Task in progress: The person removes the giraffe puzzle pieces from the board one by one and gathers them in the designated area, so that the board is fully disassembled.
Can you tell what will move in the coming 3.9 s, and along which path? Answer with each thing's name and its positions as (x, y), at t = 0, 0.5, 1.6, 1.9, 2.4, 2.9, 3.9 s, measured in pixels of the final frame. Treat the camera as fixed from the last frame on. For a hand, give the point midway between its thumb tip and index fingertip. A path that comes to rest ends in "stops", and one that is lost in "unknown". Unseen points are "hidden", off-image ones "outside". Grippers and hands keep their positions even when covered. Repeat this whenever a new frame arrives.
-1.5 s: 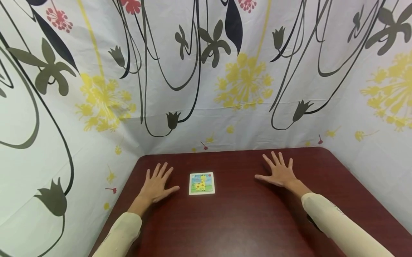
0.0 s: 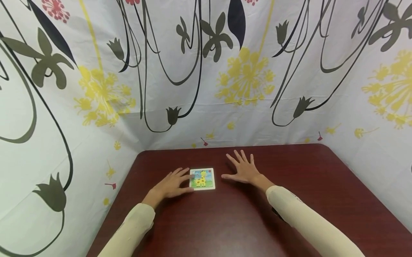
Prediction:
right hand: (229, 165) (217, 166) (203, 172) stops

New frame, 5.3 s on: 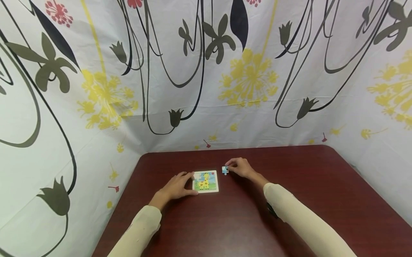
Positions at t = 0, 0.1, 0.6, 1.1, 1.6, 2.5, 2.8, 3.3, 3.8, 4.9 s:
right hand: (231, 167) (231, 167) (231, 166) (228, 166) (219, 169) (206, 174) (205, 176) (205, 177) (205, 176) (213, 168)

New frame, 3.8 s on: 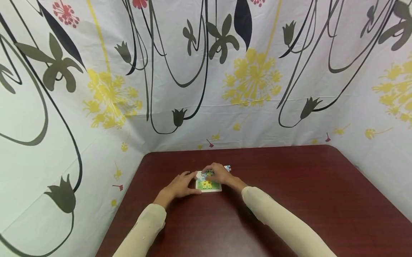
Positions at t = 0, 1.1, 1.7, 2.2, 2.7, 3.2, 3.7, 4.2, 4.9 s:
puzzle piece with yellow giraffe head: (208, 174) (214, 169) (226, 167) (236, 165) stops
right hand: (208, 176) (216, 167) (229, 165) (240, 163) (242, 165) (241, 165) (234, 168) (225, 171) (217, 175)

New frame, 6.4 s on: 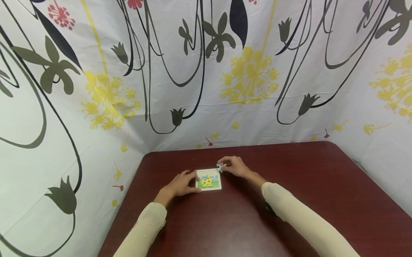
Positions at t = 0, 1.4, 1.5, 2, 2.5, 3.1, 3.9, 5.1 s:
blue corner puzzle piece with red spot: (220, 167) (247, 163) stops
right hand: (224, 166) (252, 162) (252, 162) (250, 162) (243, 164) (224, 170) (206, 178) (207, 178)

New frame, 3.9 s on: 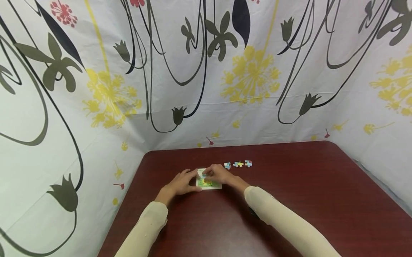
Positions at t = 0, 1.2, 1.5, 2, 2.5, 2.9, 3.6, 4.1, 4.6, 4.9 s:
blue and green edge puzzle piece: (202, 179) (202, 177) (203, 175) (214, 172) (225, 170) (228, 172) stops
right hand: (207, 177) (208, 177) (208, 175) (220, 170) (231, 169) (234, 170) (233, 171) (225, 172) (217, 174) (213, 176)

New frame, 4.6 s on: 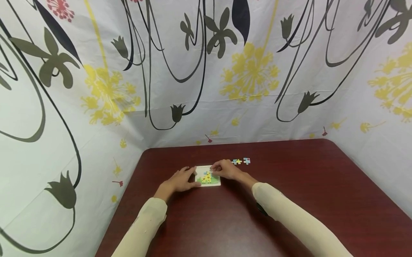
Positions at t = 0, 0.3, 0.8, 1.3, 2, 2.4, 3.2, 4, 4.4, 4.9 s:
puzzle piece with yellow giraffe body: (208, 176) (208, 176) (208, 176) (207, 174) (213, 170) (226, 167) (240, 170) stops
right hand: (215, 172) (212, 173) (212, 174) (212, 172) (218, 166) (231, 163) (244, 165) (243, 166) (235, 168) (222, 171)

